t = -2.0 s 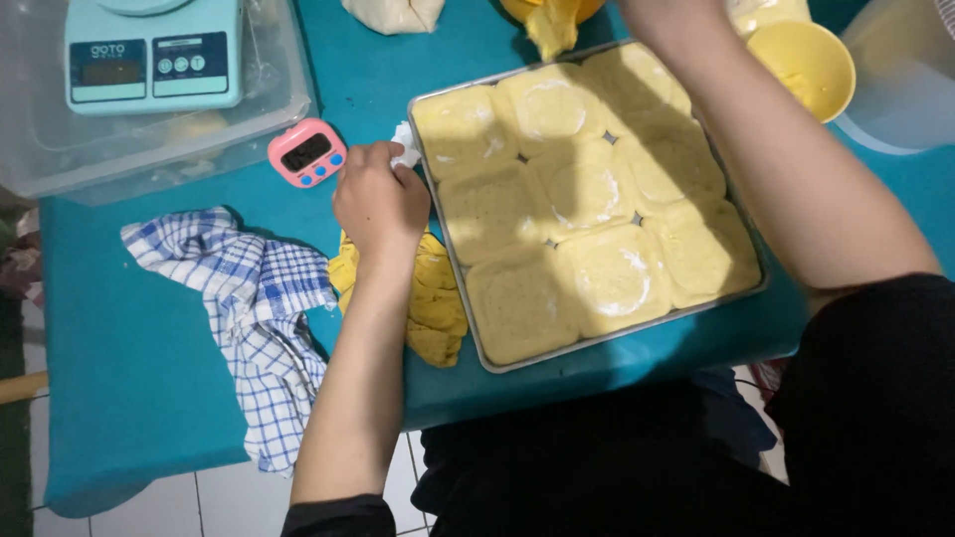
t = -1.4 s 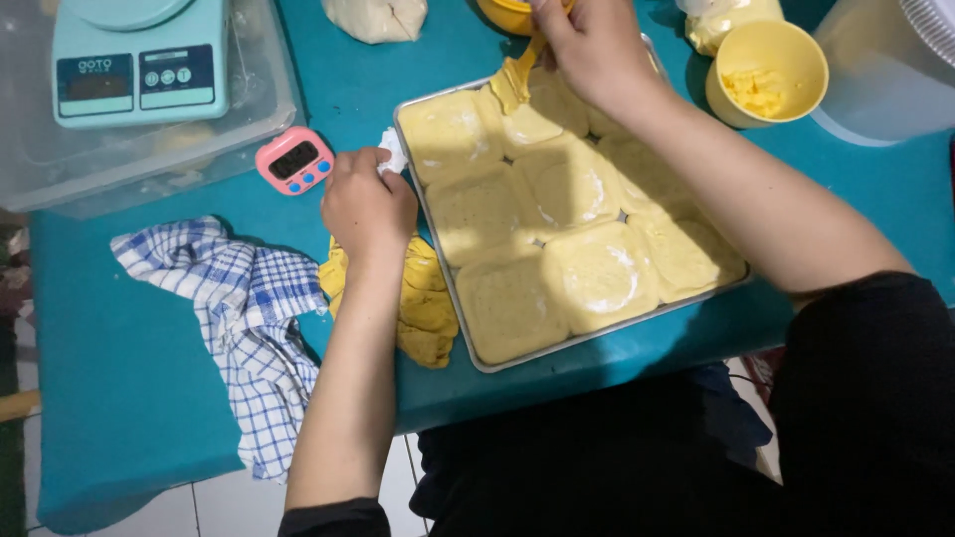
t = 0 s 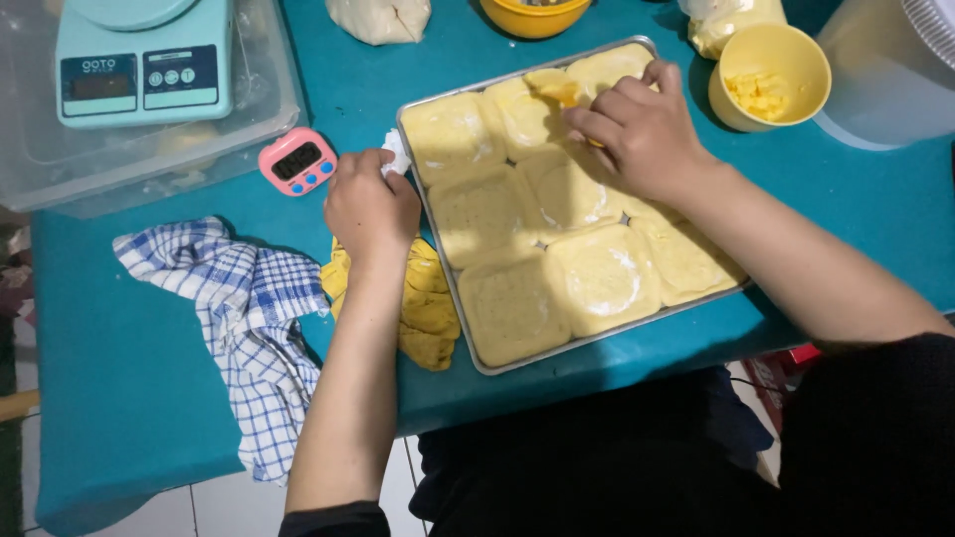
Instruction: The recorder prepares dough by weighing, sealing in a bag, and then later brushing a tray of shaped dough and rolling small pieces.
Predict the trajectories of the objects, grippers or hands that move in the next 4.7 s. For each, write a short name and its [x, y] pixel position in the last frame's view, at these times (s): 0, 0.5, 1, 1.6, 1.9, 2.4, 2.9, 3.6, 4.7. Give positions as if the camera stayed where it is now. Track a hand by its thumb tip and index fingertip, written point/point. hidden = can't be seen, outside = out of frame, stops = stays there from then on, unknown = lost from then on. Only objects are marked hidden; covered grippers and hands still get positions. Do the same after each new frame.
orange pastry brush: [575, 101] [554, 130] [590, 142] [560, 118] [551, 136] [614, 151] [561, 113] [565, 135] [674, 83]
right hand: [574, 135]/[576, 123] [567, 168]/[550, 146] [601, 182]/[591, 166] [569, 151]/[558, 136] [566, 168]/[551, 153] [627, 185]/[617, 170] [582, 143]/[559, 130] [592, 165]/[572, 144] [735, 59]/[708, 73]

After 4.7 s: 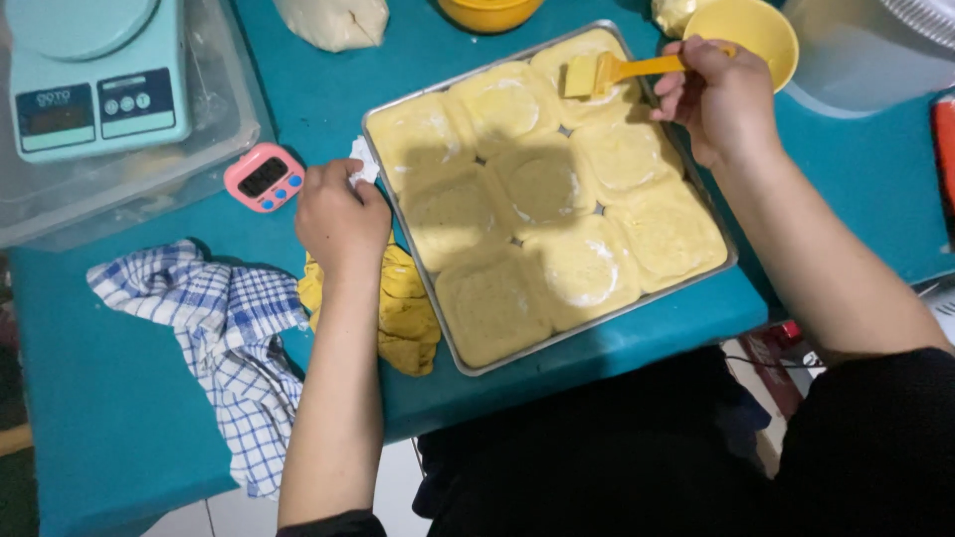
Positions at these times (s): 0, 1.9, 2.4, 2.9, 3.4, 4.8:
orange pastry brush: [634, 69] [525, 8] [539, 0] outside outside hidden
crumpled white tissue: [363, 161] [366, 165] [352, 172] [329, 172] [367, 169] [377, 191]
left hand: [357, 184]/[356, 171] [358, 187]/[357, 171] [338, 174]/[328, 147] [332, 168]/[301, 138] [332, 179]/[337, 164] [352, 210]/[360, 198]
right hand: [691, 40]/[667, 56] [541, 27]/[543, 15] [467, 239]/[419, 206] [340, 164]/[337, 160] [405, 177]/[413, 129] [660, 308]/[646, 276]

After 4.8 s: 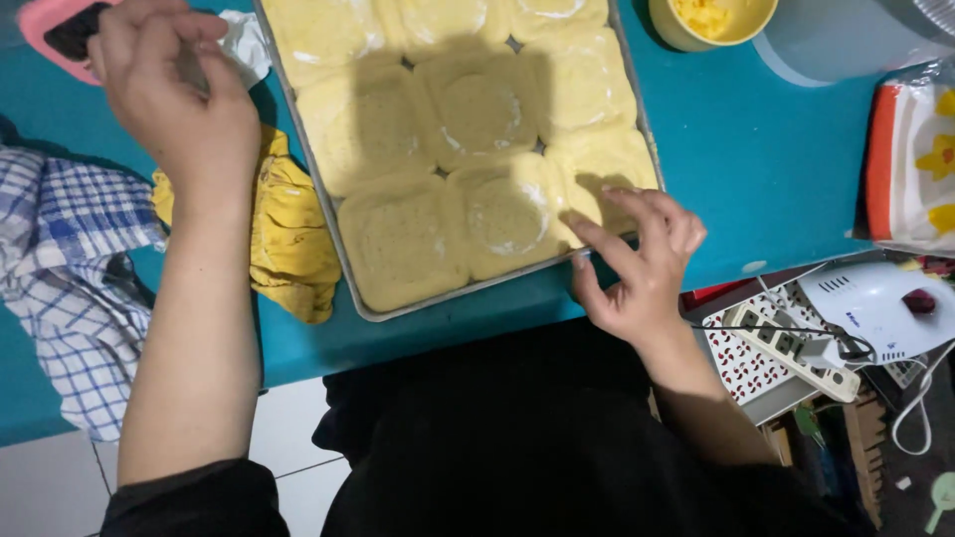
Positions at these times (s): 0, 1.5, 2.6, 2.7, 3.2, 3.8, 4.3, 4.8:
right hand: [579, 260]/[572, 222] [460, 223]/[442, 182] [478, 265]/[440, 243] [497, 294]/[458, 273] [604, 195]/[578, 164] [673, 122]/[651, 89] [592, 61]/[581, 35] [536, 51]/[514, 39]

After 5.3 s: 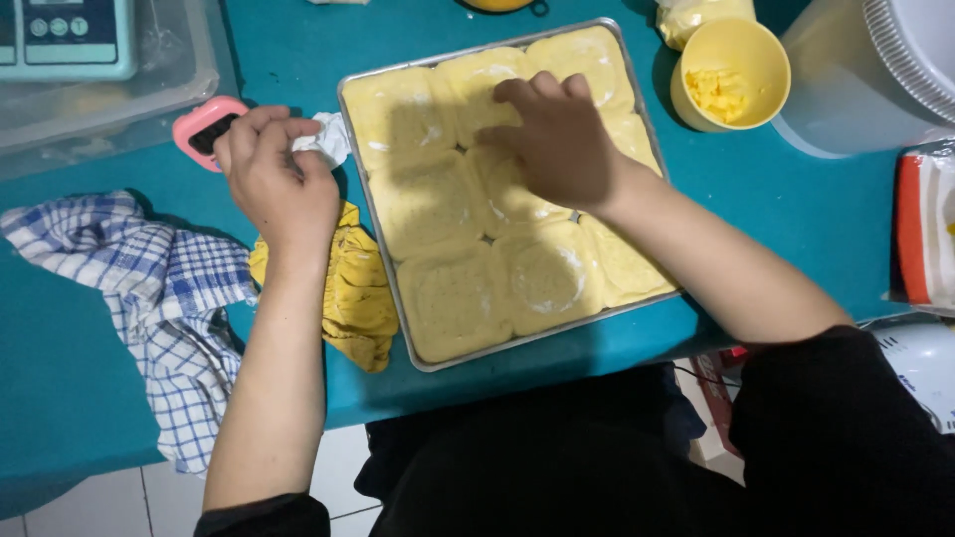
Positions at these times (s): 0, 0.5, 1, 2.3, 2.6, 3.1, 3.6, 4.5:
crumpled white tissue: [325, 139] [326, 139] [324, 132] [317, 138] [309, 154] [477, 243] [747, 385] [734, 349]
left hand: [298, 158]/[312, 133] [301, 155]/[312, 136] [294, 155]/[309, 139] [294, 162]/[300, 145] [285, 172]/[290, 158] unknown
right hand: [519, 152]/[484, 133] [506, 158]/[454, 139] [647, 149]/[648, 75] [905, 39]/[935, 7] outside [692, 184]/[694, 164] [650, 393]/[662, 375] [674, 331]/[675, 302]

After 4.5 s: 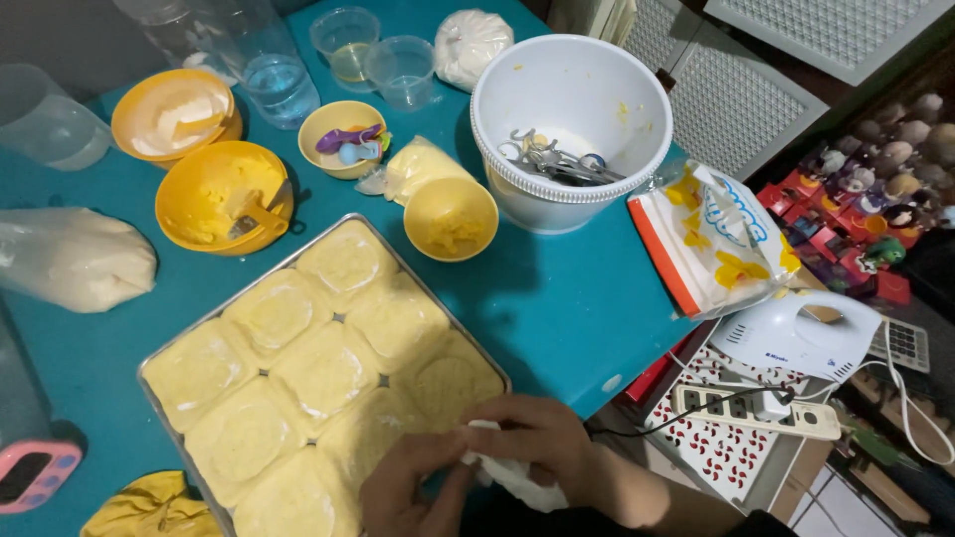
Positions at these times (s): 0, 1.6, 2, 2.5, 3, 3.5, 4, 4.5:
crumpled white tissue: [510, 470] [522, 310] stops
white mixing bowl with utensils: [570, 127] [570, 127] [570, 127] [570, 127] [570, 127] [590, 157] [540, 147] [540, 147]
left hand: [470, 462]/[458, 445] [71, 518]/outside [47, 481]/[34, 435] [41, 517]/[43, 432] outside [112, 535]/outside [102, 524]/outside [124, 492]/[12, 480]
right hand: [488, 458]/[465, 438] [561, 275]/[564, 255] [516, 308]/[519, 281] [493, 318]/[495, 292] [667, 186]/[675, 180] [641, 223]/[670, 210] [631, 133]/[696, 94] [564, 163]/[530, 148]

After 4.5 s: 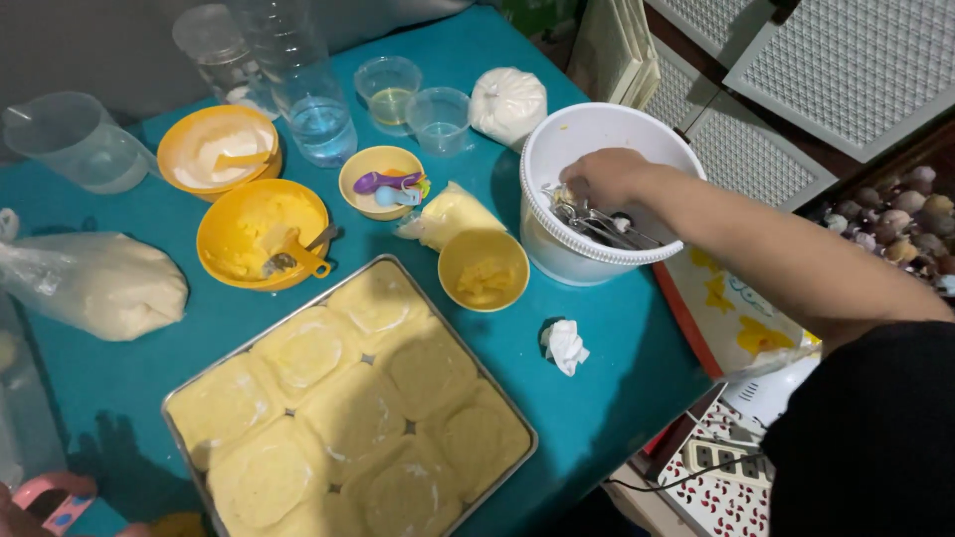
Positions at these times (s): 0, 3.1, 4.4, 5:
small dough piece: [563, 194] [619, 166] [595, 150] [600, 149]
right hand: [597, 202]/[564, 185] [605, 155]/[603, 151] [598, 147]/[601, 135] [603, 136]/[605, 126]

